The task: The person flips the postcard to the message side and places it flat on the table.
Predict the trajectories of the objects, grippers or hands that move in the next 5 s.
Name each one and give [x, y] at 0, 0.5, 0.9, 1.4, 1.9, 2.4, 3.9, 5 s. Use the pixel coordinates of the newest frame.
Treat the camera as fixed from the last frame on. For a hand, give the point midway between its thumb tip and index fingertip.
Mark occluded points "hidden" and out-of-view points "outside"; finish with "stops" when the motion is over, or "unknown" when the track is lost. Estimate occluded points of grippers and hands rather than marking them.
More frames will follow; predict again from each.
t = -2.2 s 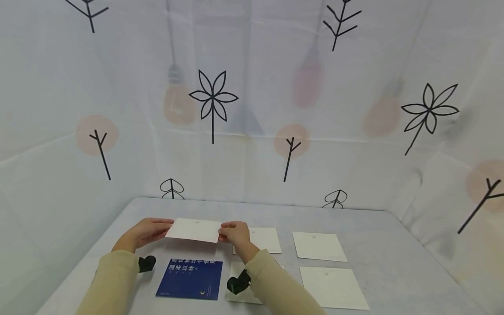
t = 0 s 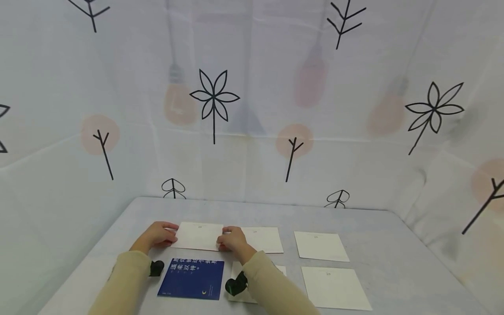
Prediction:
left hand: [182, 236] [182, 236] [181, 234] [182, 233] [181, 236] [183, 245] [174, 276] [174, 274]
right hand: [227, 236] [227, 238] [226, 237] [225, 235] [221, 239] [220, 250] [227, 276] [228, 275]

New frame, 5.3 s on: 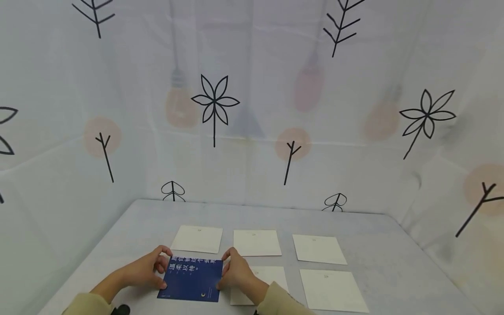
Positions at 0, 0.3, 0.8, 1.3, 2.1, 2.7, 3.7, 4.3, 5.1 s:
blue postcard with white back: [191, 279] [191, 274] [190, 266] [187, 257] [185, 254] [182, 258] [182, 265] [183, 272] [183, 274]
left hand: [174, 272] [174, 268] [169, 268] [168, 257] [164, 256] [163, 258] [164, 259] [165, 267] [167, 264]
right hand: [227, 275] [227, 273] [223, 270] [221, 261] [219, 257] [217, 260] [217, 266] stops

